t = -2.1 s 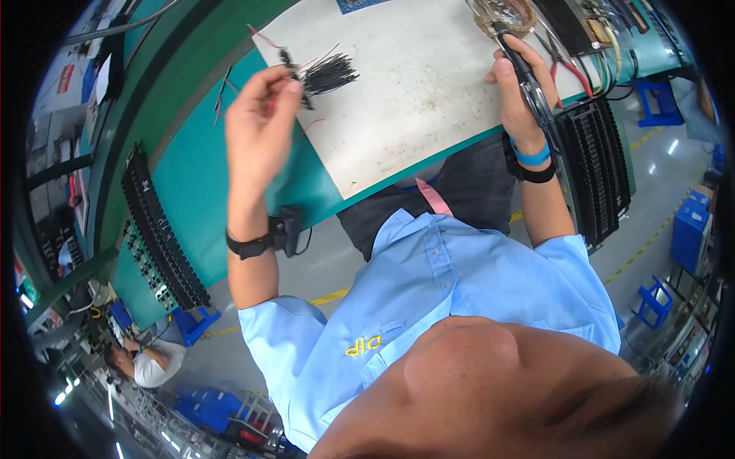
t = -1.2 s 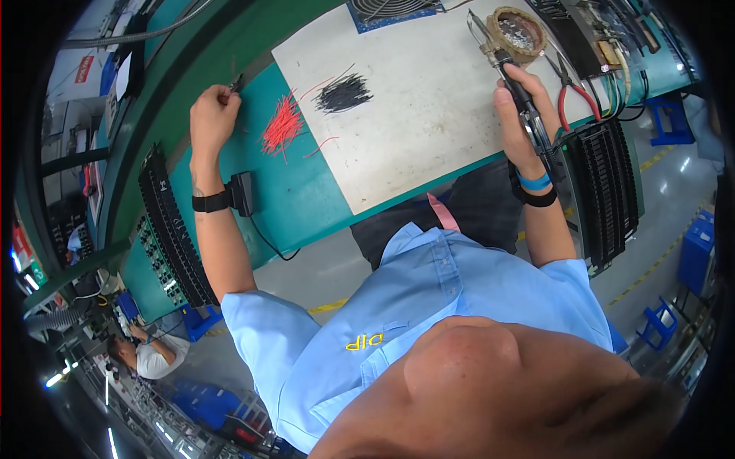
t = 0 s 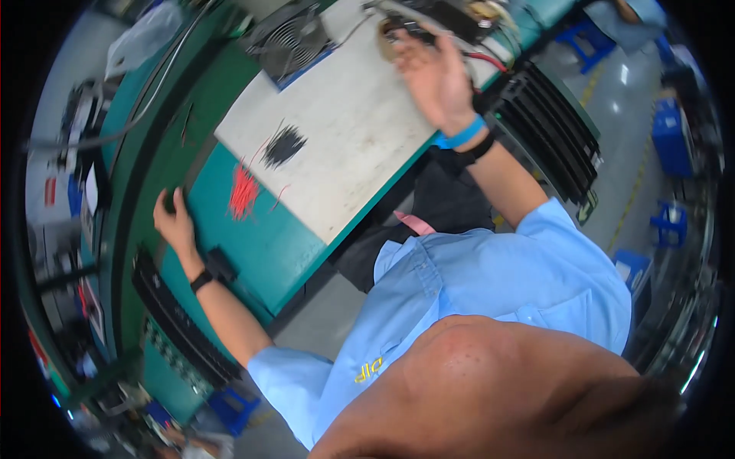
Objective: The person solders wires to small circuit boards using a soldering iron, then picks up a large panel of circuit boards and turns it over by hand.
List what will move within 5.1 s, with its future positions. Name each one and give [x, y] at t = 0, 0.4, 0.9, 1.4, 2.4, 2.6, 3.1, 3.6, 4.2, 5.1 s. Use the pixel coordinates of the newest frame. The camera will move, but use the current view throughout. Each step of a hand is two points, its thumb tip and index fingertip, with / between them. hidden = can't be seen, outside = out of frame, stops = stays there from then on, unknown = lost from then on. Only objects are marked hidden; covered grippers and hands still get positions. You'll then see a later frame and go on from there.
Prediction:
black circuit board panel: hidden hidden hidden hidden hidden [599, 53] [545, 35] [355, 148] [329, 201] [314, 172]
left hand: [175, 192]/[162, 193] [172, 192]/[160, 193] [198, 229]/[175, 229] [227, 263]/[203, 273] [239, 240]/[213, 252] [241, 233]/[212, 241] [256, 221]/[220, 227] [259, 268]/[216, 241] [283, 256]/[281, 232] [282, 249]/[281, 217]
right hand: [449, 35]/[418, 26] [439, 57]/[404, 67] [603, 44]/[597, 42] outside [595, 19]/[596, 19] [623, 48]/[626, 48] [606, 87]/[607, 71] [441, 107]/[420, 81] [382, 145]/[361, 125] [376, 158]/[354, 131]

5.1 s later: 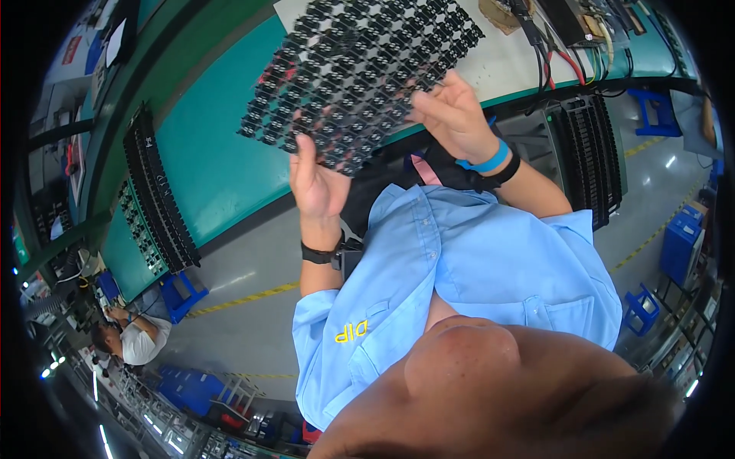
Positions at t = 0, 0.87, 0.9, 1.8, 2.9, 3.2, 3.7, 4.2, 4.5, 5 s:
black circuit board panel: [358, 76] [360, 100] [358, 101] [385, 131] [394, 170] [388, 145] [404, 80] [434, 117] stops
left hand: [292, 138]/[303, 107] [338, 120]/[339, 106] [338, 121]/[340, 108] [360, 151]/[359, 139] [373, 189]/[377, 168] [366, 166]/[368, 150] [344, 86]/[357, 63] [388, 133]/[409, 115] [396, 137]/[417, 118] [397, 139]/[418, 122]
right hand: [427, 90]/[416, 56] [393, 99]/[385, 75] [392, 99]/[384, 76] [428, 87]/[390, 44] [436, 143]/[408, 124] [441, 118]/[416, 91] [467, 74]/[452, 14] [470, 126]/[461, 115] [464, 130]/[455, 115] [468, 136]/[455, 121]

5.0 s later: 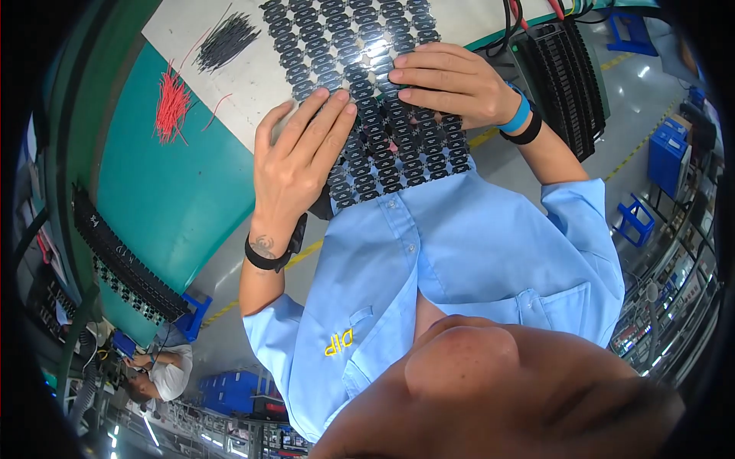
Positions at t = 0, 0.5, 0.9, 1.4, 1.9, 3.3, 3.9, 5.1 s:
black circuit board panel: [370, 94] [370, 91] [371, 92] [372, 95] [356, 53] outside outside [327, 66]
black circuit board half-panel: hidden hidden hidden hidden [386, 110] [157, 208] [153, 201] [148, 224]
left hand: [332, 133]/[351, 105] [327, 135]/[354, 98] [326, 137]/[354, 99] [326, 135]/[352, 94] [304, 114]/[303, 54] [127, 248]/[117, 242] [132, 233]/[122, 232] [277, 99]/[243, 69]
right hand: [420, 102]/[399, 91] [413, 99]/[390, 87] [416, 101]/[393, 87] [420, 97]/[394, 84] [426, 92]/[402, 78] [424, 19]/[389, 0] [433, 21]/outside [399, 133]/[369, 81]

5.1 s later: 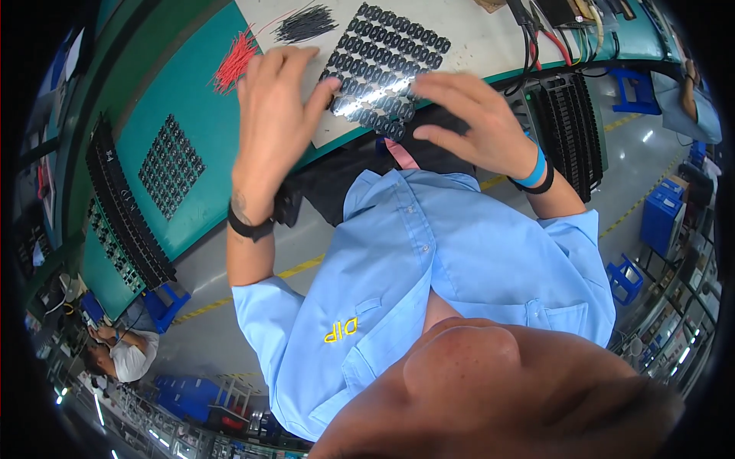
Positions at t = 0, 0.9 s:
left hand: [333, 86]/[312, 53] [363, 129]/[319, 82]
right hand: [427, 139]/[414, 87] [414, 102]/[424, 42]

